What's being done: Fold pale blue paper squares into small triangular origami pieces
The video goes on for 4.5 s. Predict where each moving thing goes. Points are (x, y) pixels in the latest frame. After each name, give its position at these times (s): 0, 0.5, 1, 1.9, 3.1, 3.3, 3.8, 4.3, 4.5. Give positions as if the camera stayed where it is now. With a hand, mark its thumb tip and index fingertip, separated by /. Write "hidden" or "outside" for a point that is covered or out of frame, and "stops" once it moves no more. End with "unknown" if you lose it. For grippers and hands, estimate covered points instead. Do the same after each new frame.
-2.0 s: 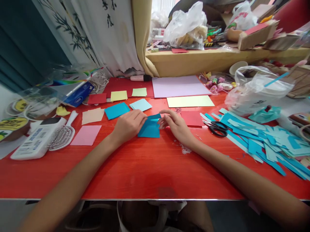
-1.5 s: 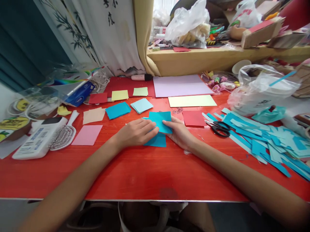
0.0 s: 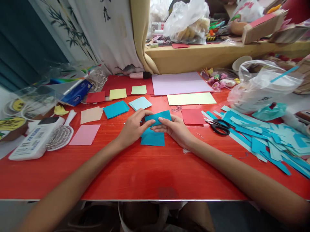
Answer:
blue paper square: (158, 119) (157, 119) (157, 121) (157, 126) (160, 128) (159, 128) stops
left hand: (154, 120)/(154, 116) (154, 120)/(153, 117) (154, 122)/(154, 119) (155, 121)/(149, 124) (156, 122)/(149, 126) (155, 121)/(148, 126) (155, 120)/(151, 123) stops
right hand: (158, 118)/(157, 120) (158, 119)/(156, 120) (157, 120)/(156, 122) (157, 119)/(162, 127) (157, 119)/(158, 126) (156, 119)/(158, 127) (156, 120)/(157, 126) (155, 120)/(157, 127) (155, 121)/(159, 128)

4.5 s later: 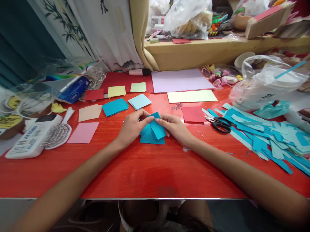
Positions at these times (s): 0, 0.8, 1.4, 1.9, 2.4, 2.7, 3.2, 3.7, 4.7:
blue paper square: (157, 126) (157, 127) (157, 134) (148, 125) (147, 124) (141, 109) (151, 120) (154, 125) (156, 129)
left hand: (155, 117)/(149, 121) (155, 118)/(150, 121) (157, 120)/(154, 122) (148, 111)/(145, 115) (144, 109)/(143, 112) (134, 101)/(135, 101) (149, 111)/(148, 112) (155, 122)/(154, 121) (154, 120)/(156, 116)
right hand: (155, 119)/(159, 126) (155, 119)/(159, 126) (153, 125)/(158, 132) (151, 125)/(159, 135) (151, 124)/(160, 136) (160, 112)/(156, 133) (158, 115)/(157, 121) (160, 114)/(155, 113) (158, 116)/(154, 115)

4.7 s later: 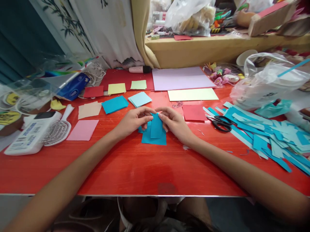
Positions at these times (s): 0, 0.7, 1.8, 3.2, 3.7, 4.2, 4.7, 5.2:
blue paper square: (156, 126) (156, 127) (157, 128) (155, 127) (154, 133) (153, 131) (147, 122) (135, 104)
left hand: (155, 118)/(156, 114) (154, 118)/(156, 115) (155, 120)/(156, 117) (154, 115)/(152, 118) (156, 119)/(155, 122) (152, 119)/(150, 120) (141, 108)/(140, 111) (125, 93)/(124, 98)
right hand: (159, 114)/(155, 113) (158, 115)/(155, 114) (158, 117)/(157, 115) (156, 114)/(159, 125) (153, 122)/(162, 131) (153, 123)/(158, 130) (153, 122)/(158, 129) (157, 115)/(154, 120)

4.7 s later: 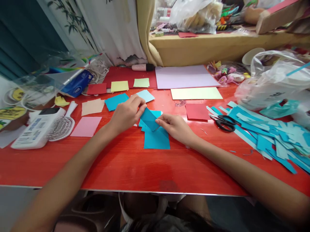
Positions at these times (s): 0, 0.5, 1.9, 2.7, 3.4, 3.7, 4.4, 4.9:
blue paper square: (150, 119) (139, 101) (166, 98) stops
blue paper square: (157, 139) (157, 139) (154, 114) (158, 109) (160, 118) (160, 120) stops
left hand: (145, 106)/(143, 109) (128, 90)/(128, 95) (153, 109)/(147, 109) (156, 121)/(161, 111) (158, 112)/(158, 111) (158, 111)/(159, 113) (159, 114)/(158, 110) (159, 115)/(158, 110)
right hand: (156, 120)/(160, 127) (161, 113)/(157, 118) (170, 103)/(163, 111) (169, 103)/(164, 108) (163, 110)/(160, 115) (162, 111)/(161, 117) stops

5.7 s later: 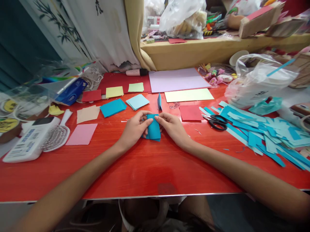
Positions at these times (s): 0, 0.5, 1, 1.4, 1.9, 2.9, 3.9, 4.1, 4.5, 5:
blue paper square: (154, 127) (153, 127) (152, 128) (152, 127) (157, 135) (160, 122) (148, 120) (148, 121) (150, 126) (152, 128)
left hand: (154, 119)/(153, 115) (154, 119)/(152, 113) (152, 116)/(148, 120) (154, 117)/(149, 122) (157, 123)/(152, 129) (153, 121)/(152, 128) (145, 111)/(148, 107) (145, 111)/(149, 107) (149, 114)/(149, 113) (152, 116)/(151, 118)
right hand: (156, 116)/(156, 123) (155, 117)/(156, 123) (156, 117)/(158, 124) (157, 116)/(158, 122) (154, 120)/(154, 125) (167, 109)/(169, 115) (154, 117)/(153, 118) (155, 117)/(152, 117) (154, 118)/(150, 119) (156, 120)/(153, 122)

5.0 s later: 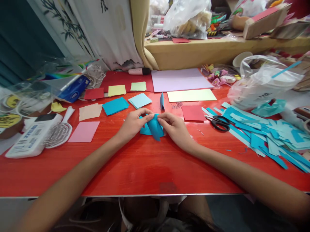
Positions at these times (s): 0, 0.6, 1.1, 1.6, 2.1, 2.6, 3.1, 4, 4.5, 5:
right hand: (159, 119)/(156, 121) (157, 120)/(155, 124) (149, 130)/(156, 133) (153, 123)/(156, 130) (152, 124)/(158, 130) (151, 125)/(158, 130) (158, 115)/(158, 122) (160, 117)/(155, 120) stops

